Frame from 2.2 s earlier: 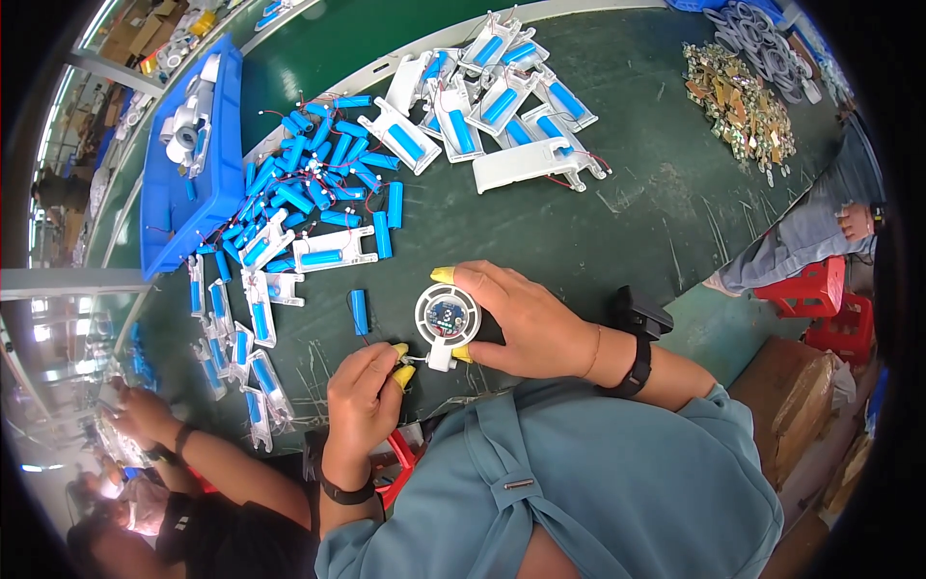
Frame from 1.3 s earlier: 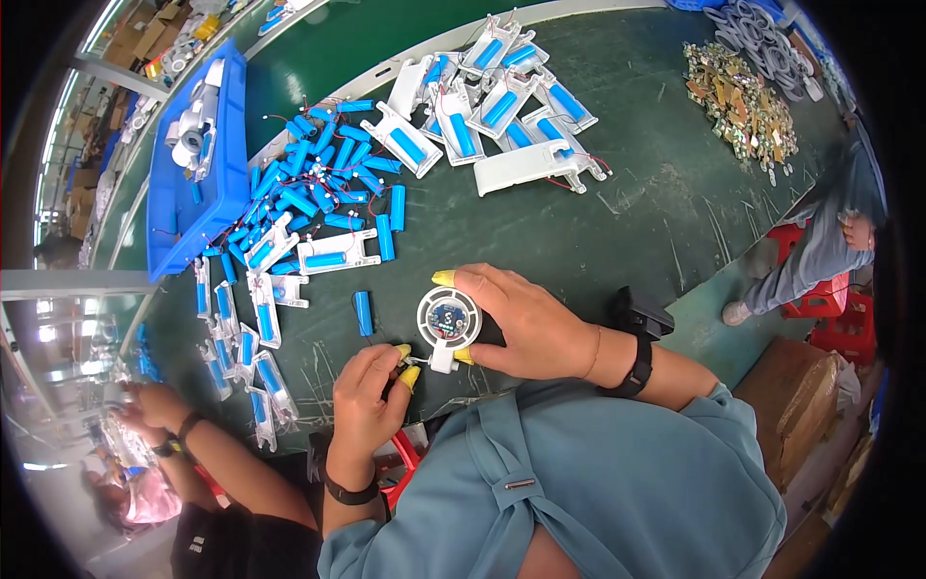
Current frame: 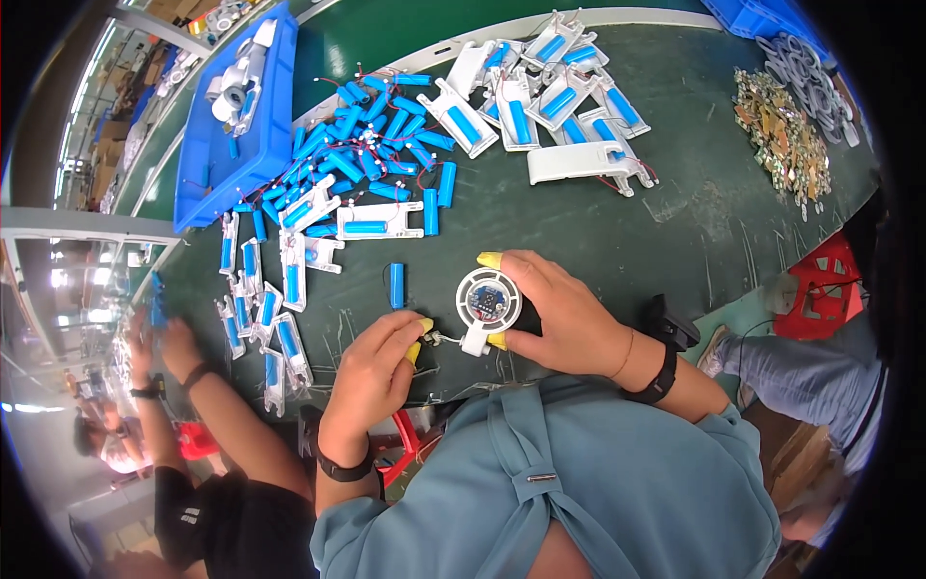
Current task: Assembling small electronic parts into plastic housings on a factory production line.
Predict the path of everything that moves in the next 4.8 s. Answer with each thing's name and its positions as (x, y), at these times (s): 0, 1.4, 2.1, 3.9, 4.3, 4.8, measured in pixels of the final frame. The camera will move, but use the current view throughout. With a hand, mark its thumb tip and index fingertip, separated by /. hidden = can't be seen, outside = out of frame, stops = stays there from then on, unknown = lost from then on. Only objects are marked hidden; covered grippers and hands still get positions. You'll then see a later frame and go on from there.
white round fan head with wired circuit board: (488, 301) (183, 294) (180, 315) (177, 345) stops
blue cylindrical battery: (396, 285) (141, 347) hidden (208, 343) stops
grey-rimmed fan head with wired battery housing: hidden (209, 117) (209, 117) (220, 116) (227, 144) (86, 116)
left hand: (401, 356)/(421, 328) (120, 316)/(128, 305) (168, 355)/(166, 348) (248, 128)/(250, 141) (240, 142)/(221, 143) (97, 126)/(94, 114)
right hand: (510, 332)/(493, 261) (521, 311)/(503, 271) (523, 291)/(512, 275) (525, 313)/(512, 305) (513, 314)/(503, 302) (511, 317)/(502, 303)

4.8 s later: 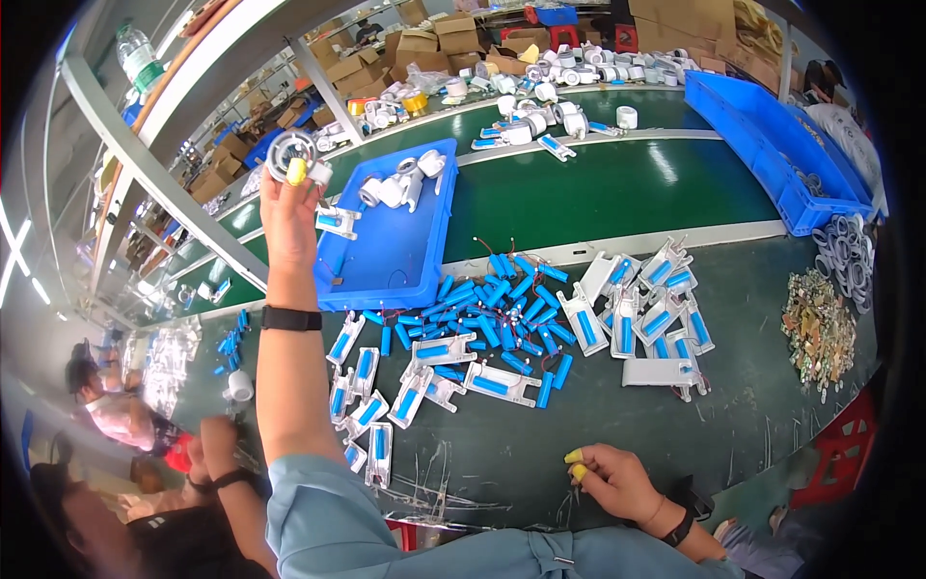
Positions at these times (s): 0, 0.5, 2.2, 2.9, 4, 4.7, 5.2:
grey-rimmed fan head with wired battery housing: (294, 156) (594, 425) (643, 422) (651, 440) (623, 473) (636, 432) (634, 437)
left hand: (295, 171)/(288, 152) (566, 450)/(581, 367) (462, 526)/(450, 513) (272, 433)/(277, 430) (525, 476)/(526, 454) (539, 448)/(548, 425) (538, 449)/(550, 427)
right hand: (576, 476)/(572, 464) (606, 469)/(614, 406) (668, 424)/(658, 395) (662, 454)/(673, 403) (619, 476)/(615, 424) (605, 467)/(629, 412) (610, 471)/(634, 418)

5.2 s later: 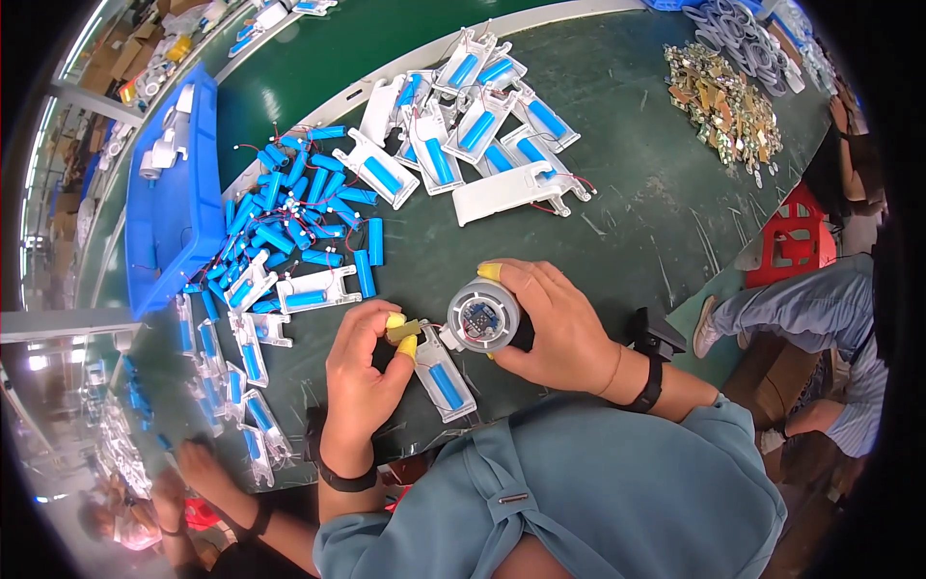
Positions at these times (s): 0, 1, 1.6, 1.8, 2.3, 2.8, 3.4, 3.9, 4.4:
grey-rimmed fan head with wired battery housing: (482, 316) (484, 312) (484, 312) (485, 311) (484, 314) (483, 315) (482, 315) (482, 311) (285, 392)
left hand: (402, 348)/(396, 319) (399, 347)/(390, 318) (401, 353)/(394, 326) (401, 351)/(394, 327) (403, 352)/(393, 328) (397, 357)/(393, 331) (399, 355)/(394, 328) (396, 352)/(390, 326) (198, 387)/(187, 353)
right hand: (503, 341)/(495, 268) (498, 336)/(494, 264) (497, 337)/(490, 265) (497, 335)/(491, 264) (496, 336)/(491, 265) (498, 337)/(489, 267) (498, 338)/(490, 269) (496, 335)/(490, 266) (502, 359)/(480, 301)

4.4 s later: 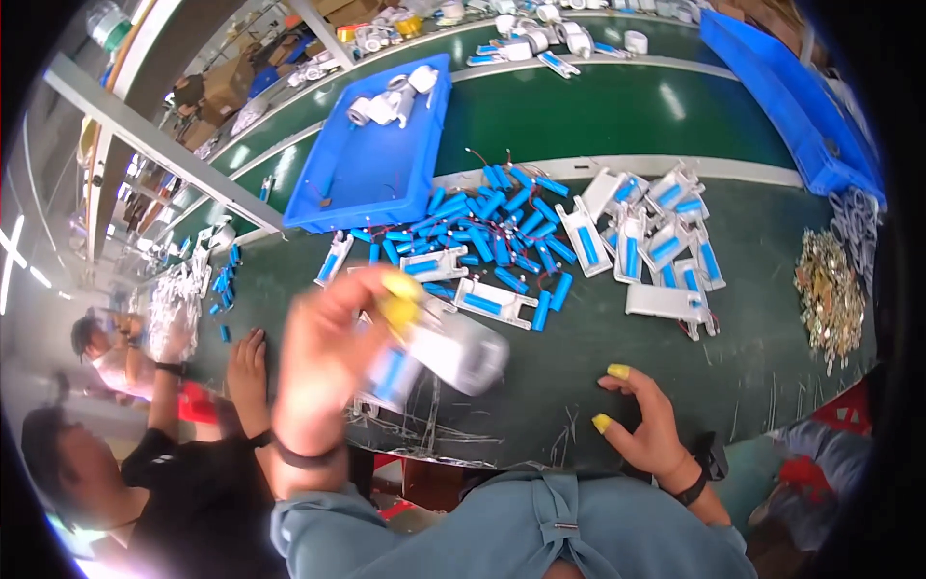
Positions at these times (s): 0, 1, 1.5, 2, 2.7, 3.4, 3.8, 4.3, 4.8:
grey-rimmed fan head with wired battery housing: (466, 355) (217, 235) stops
left hand: (392, 311)/(400, 281) (364, 152)/(350, 135) (339, 254)/(324, 228) (319, 294)/(310, 285) (283, 294)/(279, 288) (274, 257)/(265, 247) (320, 256)/(311, 259) (322, 261)/(310, 261) (315, 267)/(314, 267)
right hand: (600, 420)/(612, 368) (622, 393)/(620, 371) (619, 398)/(618, 372) (614, 391)/(612, 368) stops

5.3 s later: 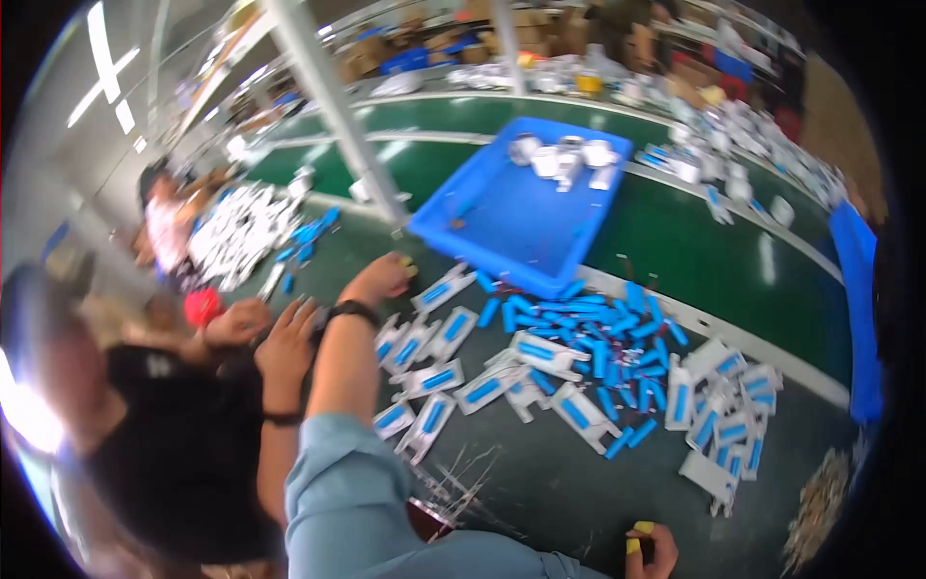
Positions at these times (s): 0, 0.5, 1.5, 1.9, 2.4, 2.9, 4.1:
grey-rimmed fan head with wired battery housing: (547, 161) (547, 161) (549, 170) (556, 183) (553, 240) (654, 578) (649, 561)
left hand: (446, 264)/(441, 266) (589, 203)/(573, 210) (565, 204)/(552, 206) (539, 135)/(537, 145) (548, 108)/(563, 116) (567, 528)/(602, 513) (441, 215)/(415, 221)
right hand: (644, 555)/(653, 543) (642, 545)/(650, 534) (631, 546)/(637, 536) (630, 547)/(636, 536) (630, 542)/(648, 512) (682, 536)/(646, 517) (654, 545)/(630, 519)

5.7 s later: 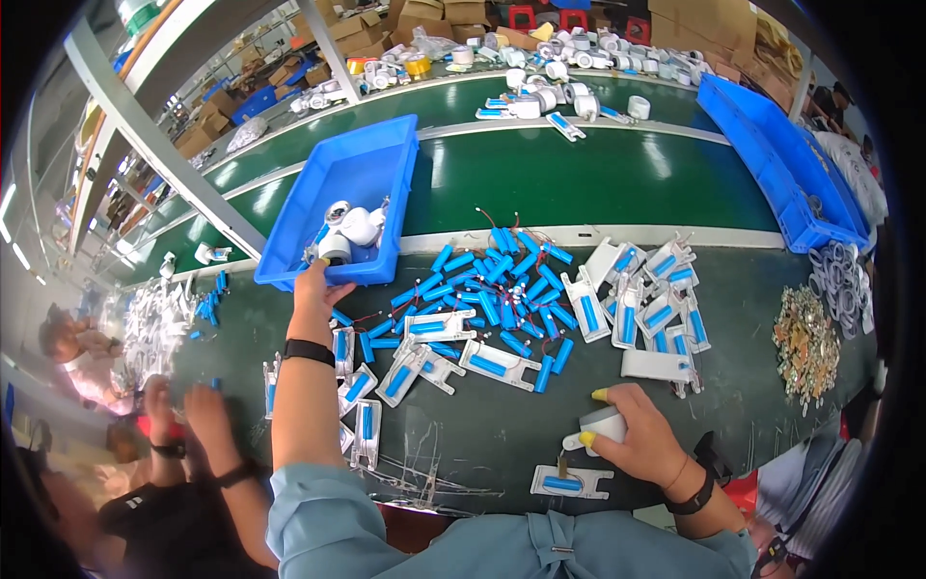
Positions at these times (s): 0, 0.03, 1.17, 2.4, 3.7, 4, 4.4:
grey-rimmed fan head with wired battery housing: (603, 428) (605, 429) (636, 441) (615, 448) stops
blue plastic tray of fan assemblies: (344, 203) (344, 201) (383, 204) stops
left hand: (325, 258)/(332, 263) (325, 258)/(332, 262) (557, 475)/(567, 449) (545, 454)/(549, 445) (549, 462)/(554, 451) stops
right hand: (597, 436)/(606, 396) (599, 439)/(610, 397) (627, 472)/(651, 412) (614, 476)/(638, 420) (618, 475)/(648, 415) (617, 475)/(648, 414) (621, 467)/(650, 415)

